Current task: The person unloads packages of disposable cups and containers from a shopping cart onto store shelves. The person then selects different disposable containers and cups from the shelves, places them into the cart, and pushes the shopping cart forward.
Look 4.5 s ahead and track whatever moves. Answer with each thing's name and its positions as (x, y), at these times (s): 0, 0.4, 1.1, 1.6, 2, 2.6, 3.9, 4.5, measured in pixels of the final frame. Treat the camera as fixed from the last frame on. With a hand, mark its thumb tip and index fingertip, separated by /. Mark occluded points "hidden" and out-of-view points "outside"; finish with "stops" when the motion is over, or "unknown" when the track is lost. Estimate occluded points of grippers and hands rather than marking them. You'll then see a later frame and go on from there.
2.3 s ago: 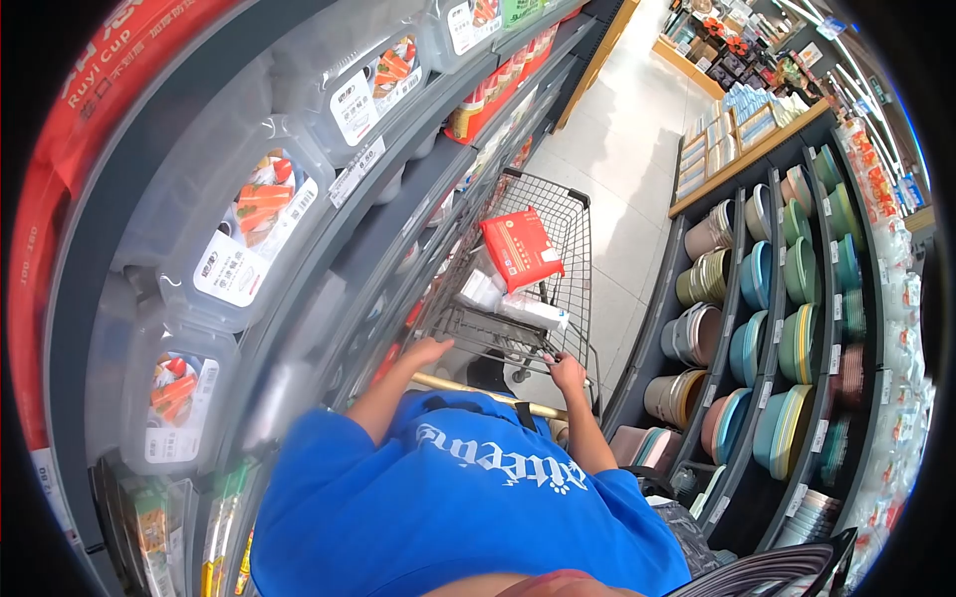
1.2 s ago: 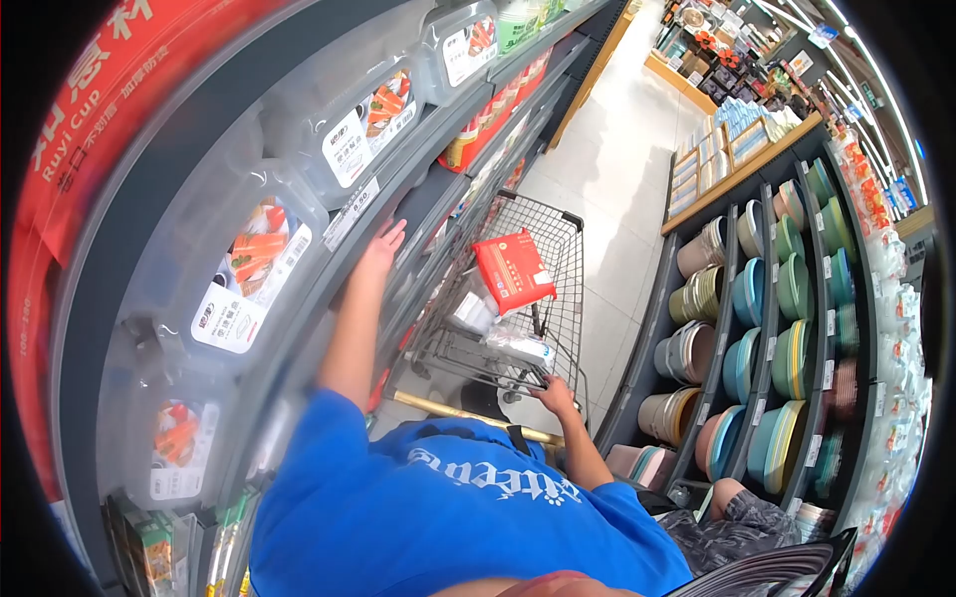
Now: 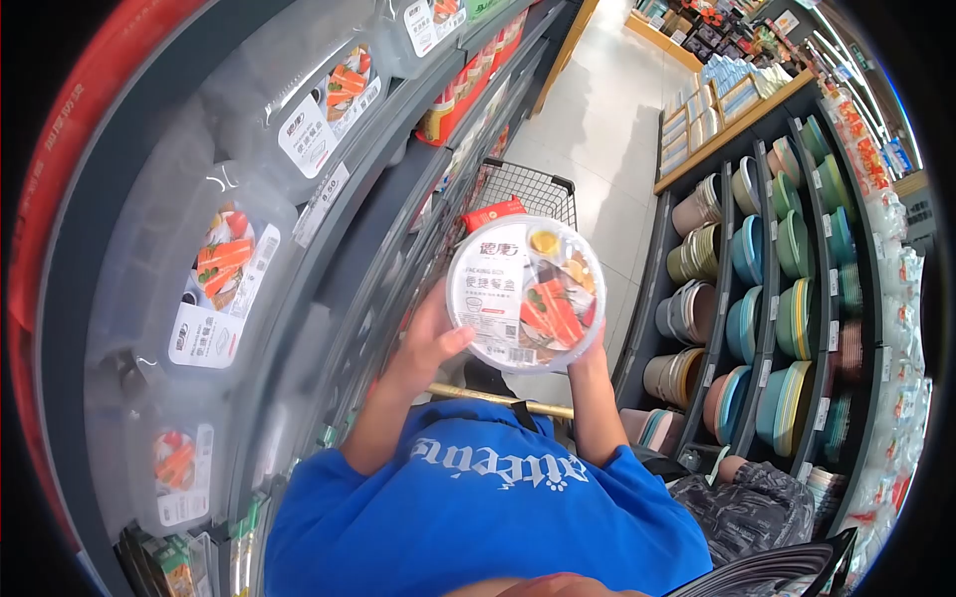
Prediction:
wire shopping cart with yellow handle: (520, 224) (520, 224) (520, 224) (520, 224) (520, 224) (491, 265) (545, 249) (561, 240)
pack of round clear plastic containers: (526, 294) (540, 307) (534, 310) (584, 257) (549, 303) (516, 248) (538, 173) (538, 173)
left hand: (470, 330)/(473, 276) (480, 347)/(475, 278) (462, 352)/(462, 290) (463, 332)/(453, 305) (417, 353)/(402, 333) (414, 340)/(402, 327) (426, 316)/(413, 311) (432, 319)/(422, 317)
right hand: (597, 287)/(549, 269) (587, 293)/(548, 276) (575, 300)/(539, 279) (615, 296)/(574, 272) (577, 314)/(557, 320) (559, 304)/(554, 305) (599, 362)/(606, 361) (621, 351)/(618, 356)

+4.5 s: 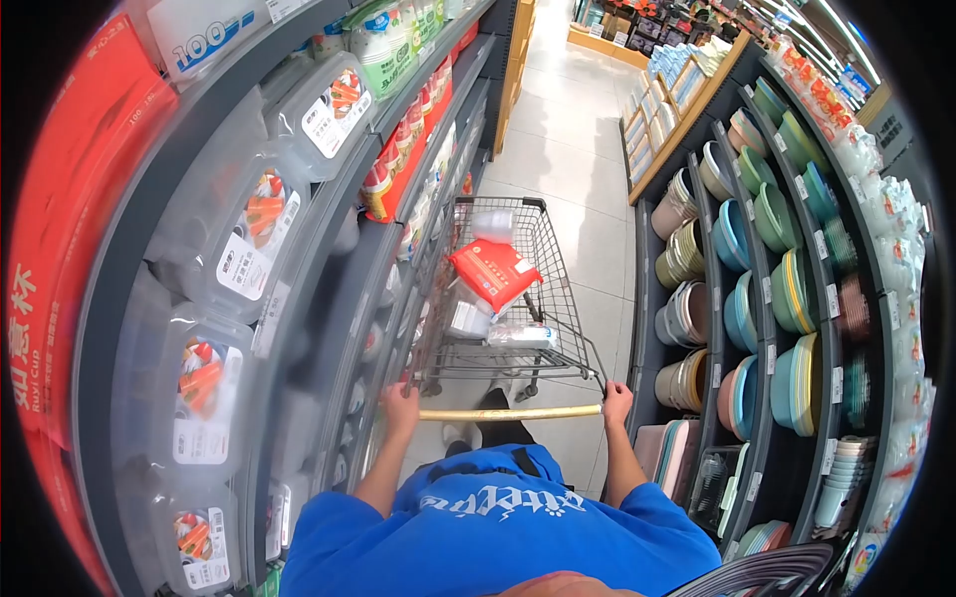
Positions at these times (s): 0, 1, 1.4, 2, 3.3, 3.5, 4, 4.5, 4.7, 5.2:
wire shopping cart with yellow handle: (500, 301) (493, 302) (491, 301) (498, 299) (527, 251) (529, 238) (532, 208) (531, 185) (532, 176) (536, 145)
left hand: (414, 388)/(406, 387) (403, 387)/(403, 387) (403, 387)/(405, 389) (415, 391)/(414, 398) (448, 333)/(442, 338) (450, 317)/(445, 325) (441, 283)/(430, 286) (428, 253)/(429, 259) (434, 240)/(433, 247) (451, 199)/(450, 204)
right hand: (610, 381)/(608, 386) (602, 387)/(592, 396) (592, 396)/(590, 394) (604, 397)/(602, 390) (626, 336)/(622, 330) (626, 319)/(622, 313) (616, 284)/(613, 280) (602, 258)/(600, 258) (603, 247)/(600, 246) (606, 209)/(603, 208)

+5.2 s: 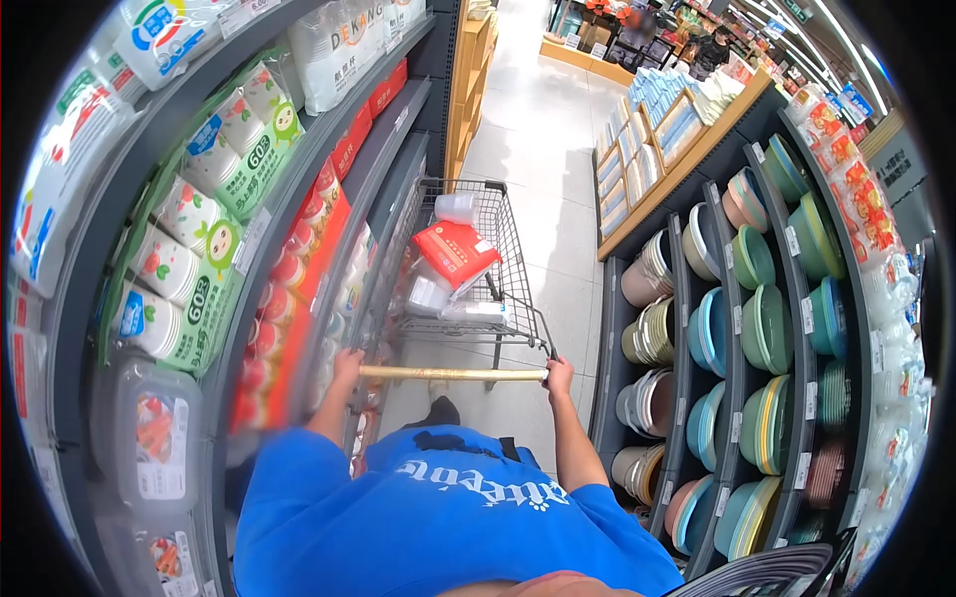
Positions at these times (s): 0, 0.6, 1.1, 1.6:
wire shopping cart with yellow handle: (463, 273) (469, 232) (469, 212) (477, 196)
left hand: (361, 352)/(360, 356) (373, 314)/(366, 314) (382, 283)/(378, 285) (392, 257)/(388, 263)
right hand: (548, 363)/(546, 359) (556, 321)/(554, 316) (560, 294)/(557, 289) (565, 278)/(563, 274)

